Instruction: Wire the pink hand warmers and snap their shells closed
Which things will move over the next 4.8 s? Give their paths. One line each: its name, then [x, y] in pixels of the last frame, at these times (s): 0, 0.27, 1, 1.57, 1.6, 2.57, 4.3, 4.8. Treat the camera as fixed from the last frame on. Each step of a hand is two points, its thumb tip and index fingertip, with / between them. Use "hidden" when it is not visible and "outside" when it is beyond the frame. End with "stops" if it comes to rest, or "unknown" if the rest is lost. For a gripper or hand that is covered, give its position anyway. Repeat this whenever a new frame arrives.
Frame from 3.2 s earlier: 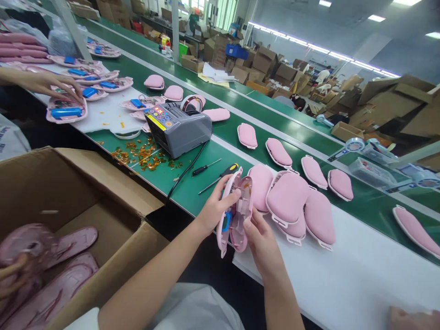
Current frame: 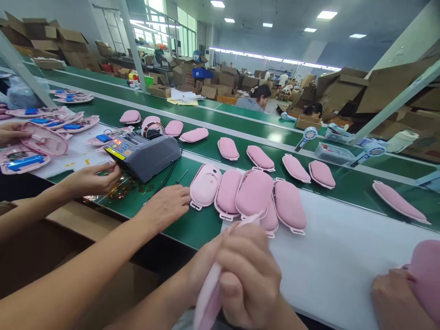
pink hand warmer: [223, 270] [220, 256] [250, 257] [251, 254] [250, 253] hidden [275, 158] [275, 158]
pink hand warmer: [205, 185] [205, 185] [205, 185] [205, 185] [205, 185] [196, 176] [217, 229] [215, 225]
right hand: [226, 265]/[214, 237] [239, 253]/[245, 244] [260, 263]/[257, 252] stops

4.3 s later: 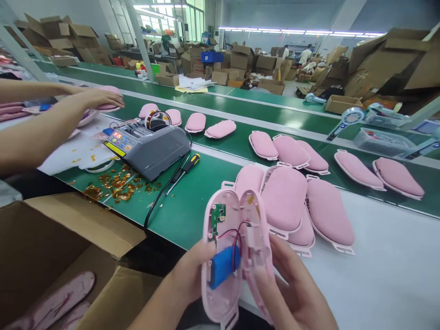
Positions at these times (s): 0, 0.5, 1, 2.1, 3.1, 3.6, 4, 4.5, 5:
pink hand warmer: [237, 252] [233, 240] [231, 243] [231, 246] [234, 244] [239, 243] stops
left hand: [219, 246]/[247, 232] [231, 220]/[237, 209] [234, 221]/[239, 216] [224, 224]/[234, 215] [220, 217]/[237, 203] [236, 220]/[241, 197] [233, 211]/[246, 202] [229, 212]/[245, 207] [231, 216]/[240, 202]
right hand: [259, 257]/[257, 231] [248, 252]/[234, 244] [244, 236]/[241, 245] [237, 219]/[229, 212] [232, 216]/[233, 222] [239, 214]/[237, 220] [251, 203]/[251, 206] [252, 197]/[249, 203] [238, 213]/[240, 224]

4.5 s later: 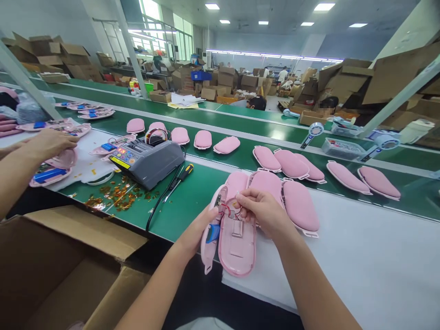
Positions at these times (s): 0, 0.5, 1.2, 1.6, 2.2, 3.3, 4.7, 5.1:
pink hand warmer: [228, 234] [228, 235] [228, 235] [235, 236] [217, 228] [215, 233] [214, 230] [211, 229]
left hand: [220, 208]/[232, 204] [221, 210]/[228, 201] [223, 213]/[229, 196] [232, 218]/[231, 197] [211, 212]/[208, 204] [208, 211]/[218, 198] [213, 214]/[213, 199] [202, 203]/[215, 193]
right hand: [236, 195]/[235, 200] [227, 209]/[228, 216] [230, 210]/[227, 216] [235, 208]/[229, 215] [242, 242]/[239, 223] [228, 239]/[230, 225] [222, 227]/[225, 213] [214, 226]/[219, 210]

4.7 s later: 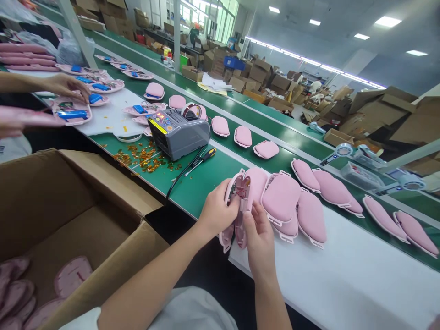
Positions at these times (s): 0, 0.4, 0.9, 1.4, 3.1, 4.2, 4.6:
pink hand warmer: [236, 211] [234, 210] [231, 208] [227, 210] [250, 226] [278, 245] [277, 250]
left hand: [240, 197]/[240, 183] [236, 183]/[242, 179] [236, 195]/[238, 183] [220, 198]/[222, 185] [160, 181]/[200, 158] [262, 245]/[268, 232] [257, 239]/[274, 239]
right hand: [247, 210]/[247, 200] [239, 207]/[242, 195] [248, 206]/[247, 194] [235, 209]/[237, 198] [283, 205]/[256, 203] [335, 242]/[302, 244] [287, 260]/[286, 253]

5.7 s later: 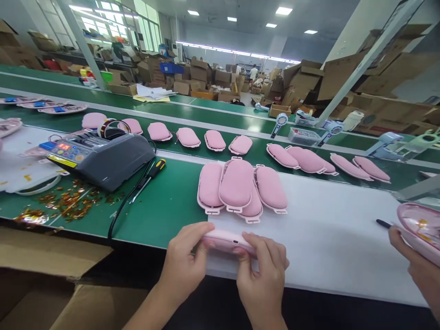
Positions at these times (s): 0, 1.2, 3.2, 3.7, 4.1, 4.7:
pink hand warmer: [228, 242] hidden [254, 148] stops
pink hand warmer: [214, 140] hidden [169, 191] stops
right hand: [245, 246]/[243, 238] [244, 122]/[248, 121] [222, 223]/[227, 210] [221, 227]/[208, 226] [197, 207]/[197, 213] [204, 208]/[199, 217]

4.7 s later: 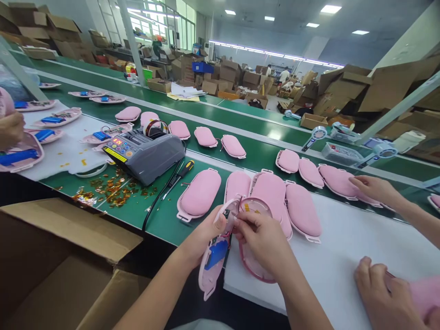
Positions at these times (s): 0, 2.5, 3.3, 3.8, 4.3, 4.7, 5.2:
pink hand warmer: [235, 243] [247, 251] [250, 256] [247, 260] [235, 251] [227, 248] [222, 245]
left hand: [226, 214]/[238, 209] [236, 219]/[245, 206] [228, 215]/[247, 202] [244, 213]/[246, 204] [239, 239]/[231, 210] [210, 227]/[221, 197] [206, 226]/[225, 204]
right hand: [238, 220]/[231, 229] [251, 221]/[250, 235] [249, 231]/[251, 244] [255, 234]/[254, 225] [257, 255]/[257, 235] [243, 249]/[246, 232] [238, 261]/[243, 237]

